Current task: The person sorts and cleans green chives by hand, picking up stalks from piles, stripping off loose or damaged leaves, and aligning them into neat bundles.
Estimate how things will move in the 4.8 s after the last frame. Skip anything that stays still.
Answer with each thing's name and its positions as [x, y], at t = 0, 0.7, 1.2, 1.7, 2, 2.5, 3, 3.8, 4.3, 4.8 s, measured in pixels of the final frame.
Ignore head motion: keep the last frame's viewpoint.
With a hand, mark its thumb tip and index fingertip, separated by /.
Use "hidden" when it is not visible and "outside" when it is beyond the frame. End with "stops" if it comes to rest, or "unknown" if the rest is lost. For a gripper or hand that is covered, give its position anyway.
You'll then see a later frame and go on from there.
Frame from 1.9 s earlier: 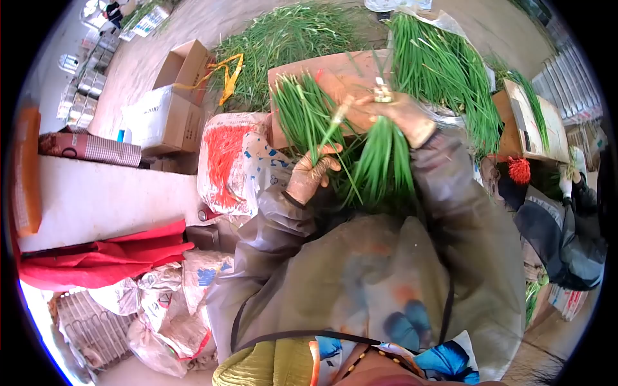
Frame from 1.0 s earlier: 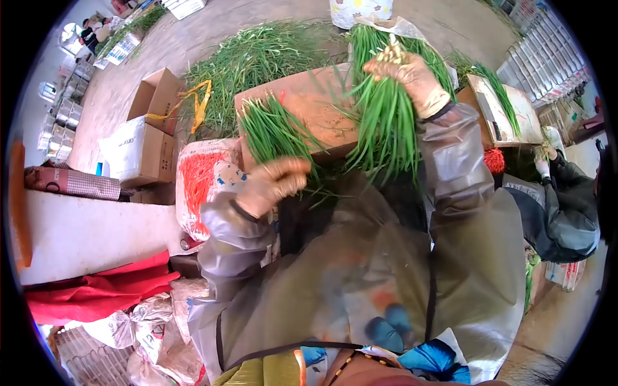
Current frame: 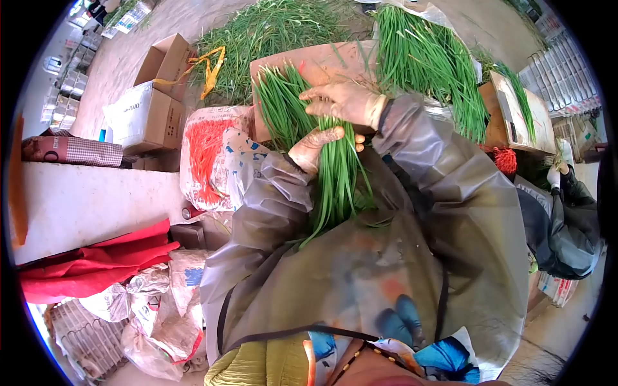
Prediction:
bunch of green chives: [336, 164] [241, 97] [244, 113] [316, 98] [288, 93] hidden hidden hidden hidden hidden
neat stack of aligned chives: [283, 106] [283, 106] [283, 106] [282, 108] [282, 103] [292, 90] [297, 102] stops
single chive stalk: hidden hidden hidden hidden hidden hidden [366, 91] [360, 119] [325, 86] hidden
left hand: [341, 132]/[354, 130] [157, 102]/[155, 89] [193, 110]/[191, 96] [270, 108]/[261, 101] [270, 107]/[259, 104] [289, 91]/[273, 84] [298, 108]/[291, 95] [361, 104]/[355, 105] [299, 129]/[294, 123] [311, 118]/[313, 117]
right hand: [309, 110]/[307, 100] [397, 94]/[397, 95] [389, 65]/[382, 60] [316, 110]/[318, 103] [288, 88]/[295, 81] [298, 91]/[302, 79] [377, 100]/[383, 96] [362, 133]/[363, 132] [316, 85]/[316, 88] [304, 81]/[303, 76]

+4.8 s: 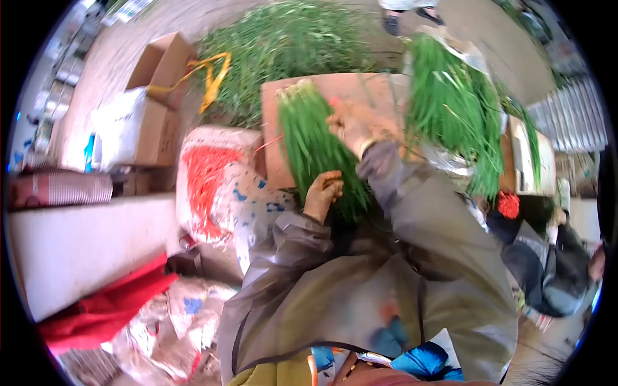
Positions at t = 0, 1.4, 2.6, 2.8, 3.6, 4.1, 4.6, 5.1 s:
small bunch of green chives: hidden [431, 121] [477, 93] [501, 114] [389, 228] [376, 238] [375, 241] [385, 242]
left hand: [339, 181]/[339, 175] [368, 199]/[368, 196] [378, 205]/[377, 202] [394, 179]/[390, 167] [392, 239]/[397, 231] [373, 251]/[368, 249] [375, 255]/[373, 250] [386, 254]/[385, 247]
right hand: [330, 126]/[329, 119] [439, 115]/[438, 108] [478, 76]/[480, 77] [505, 82]/[495, 80] [407, 198]/[402, 190] [452, 171]/[447, 169] [442, 166]/[441, 163] [400, 194]/[389, 192]

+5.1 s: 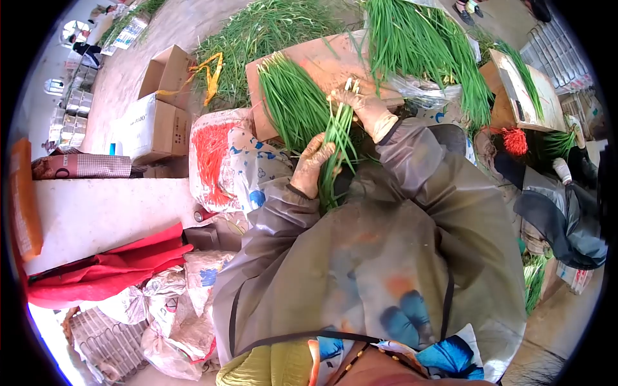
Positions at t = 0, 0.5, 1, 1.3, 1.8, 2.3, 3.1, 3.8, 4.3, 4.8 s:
small bunch of green chives: [337, 140] [342, 140] [326, 130] [320, 136] [301, 144] [289, 95] hidden hidden hidden hidden
neat stack of aligned chives: [293, 101] [293, 101] [293, 101] [293, 101] [293, 101] [283, 90] [296, 98] stops
loose sheaf of uncleaned chives: hidden hidden hidden hidden [466, 72] [466, 72] [466, 72] [459, 45] [435, 26] [429, 35]
left hand: [336, 148]/[338, 145] [331, 128]/[334, 123] [334, 135]/[341, 120] [320, 137]/[340, 126] [300, 132]/[311, 123] [284, 78]/[293, 73] [312, 101]/[310, 84] [356, 133]/[360, 123] [365, 139]/[368, 130] [366, 139]/[368, 130]
right hand: [336, 92]/[331, 97] [327, 94]/[324, 89] [324, 74]/[321, 75] [328, 104]/[328, 106] [419, 79]/[423, 67] [305, 104]/[304, 83] [363, 71]/[363, 68] [457, 65]/[476, 60] [451, 58]/[451, 38] [448, 51]/[451, 44]

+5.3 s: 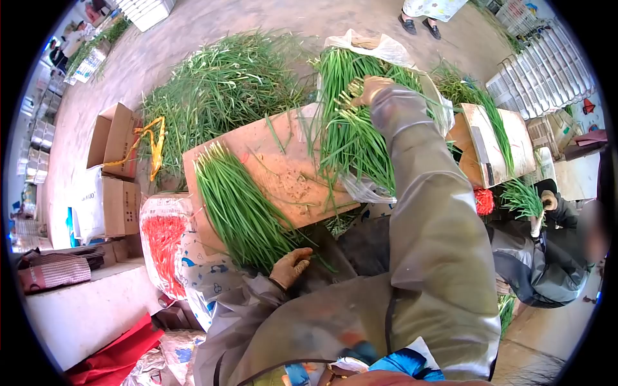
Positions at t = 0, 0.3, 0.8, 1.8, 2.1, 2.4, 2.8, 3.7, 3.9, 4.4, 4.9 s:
thick bunch of green chives: hidden hidden [398, 94] [450, 199] [345, 232] [331, 192] [308, 185] [237, 315] [230, 320] [235, 329] [239, 328]
left hand: [308, 264]/[309, 251] [307, 258]/[308, 246] [334, 224]/[335, 211] [428, 245]/[407, 148] [361, 237]/[369, 218] [316, 181]/[347, 172] [279, 188]/[319, 169] [250, 356]/[255, 337] [246, 358]/[250, 339] [251, 366]/[254, 345] [231, 353]/[248, 358]
right hand: [356, 102]/[372, 81] [351, 107]/[365, 94] [383, 65]/[388, 49] [495, 93]/[483, 57] [365, 189]/[390, 146] [355, 214]/[342, 182] [325, 180]/[327, 175] [306, 215]/[288, 212] [364, 193]/[354, 192] [293, 245]/[299, 223] [265, 259]/[267, 249]

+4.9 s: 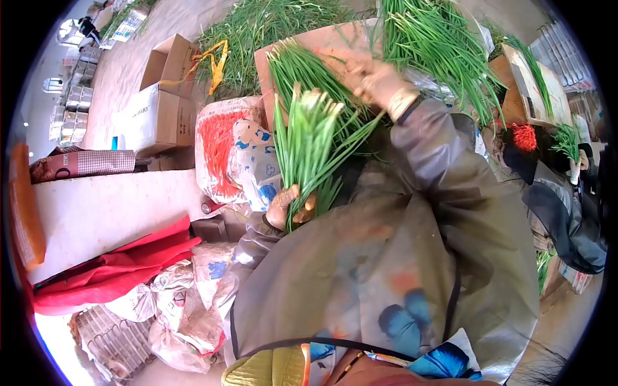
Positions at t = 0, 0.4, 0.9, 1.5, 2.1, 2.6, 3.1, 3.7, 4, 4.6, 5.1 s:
thick bunch of green chives: [309, 154] [301, 159] [298, 160] [306, 156] [312, 153] [307, 158] [313, 155] [317, 156] [311, 158] [301, 157] [295, 158]
left hand: [293, 186]/[308, 207] [289, 193]/[320, 169] [289, 194]/[317, 166] [279, 183]/[325, 172] [312, 190]/[330, 197] [307, 190]/[326, 195] [310, 192]/[330, 196] [311, 195]/[330, 203] [306, 197]/[326, 203] [299, 192]/[320, 206] [292, 192]/[310, 209]
right hand: [349, 76]/[349, 75] [338, 61]/[333, 64] [321, 130]/[324, 113] [309, 121]/[307, 112] [336, 111]/[333, 100] [357, 94]/[345, 80] [330, 119]/[329, 118] [336, 94]/[338, 88] [351, 70]/[357, 66] [312, 121]/[319, 118] [366, 116]/[370, 118]

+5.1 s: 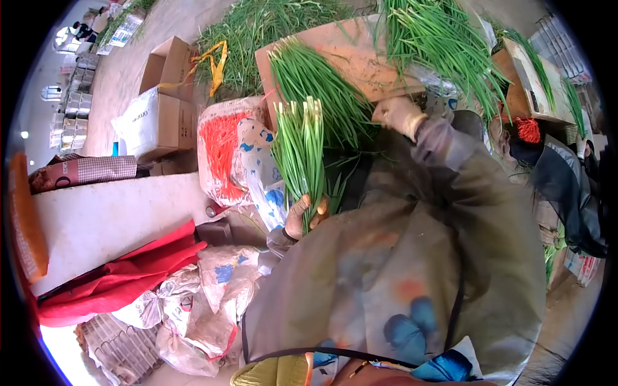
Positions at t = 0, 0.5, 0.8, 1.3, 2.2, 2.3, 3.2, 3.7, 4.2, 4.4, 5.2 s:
thick bunch of green chives: [304, 159] [294, 152] [350, 102] [401, 98] [380, 151] [377, 149] [372, 156] [350, 179] [338, 196] [334, 198] [338, 173]
left hand: [302, 195]/[321, 211] [302, 181]/[321, 190] [350, 143]/[334, 127] [331, 123]/[331, 98] [367, 126]/[383, 108] [362, 127]/[377, 104] [364, 137]/[381, 112] [322, 163]/[339, 157] [299, 188]/[322, 188] [314, 201]/[323, 174] [296, 149]/[297, 145]
right hand: [374, 114]/[377, 116] [339, 143]/[330, 154] [331, 120]/[325, 114] [412, 134]/[422, 96] [332, 114]/[335, 105] [336, 73]/[331, 71] [368, 75]/[368, 71] [388, 79]/[389, 71] [343, 162]/[340, 154] [343, 156]/[344, 153] [365, 137]/[353, 120]

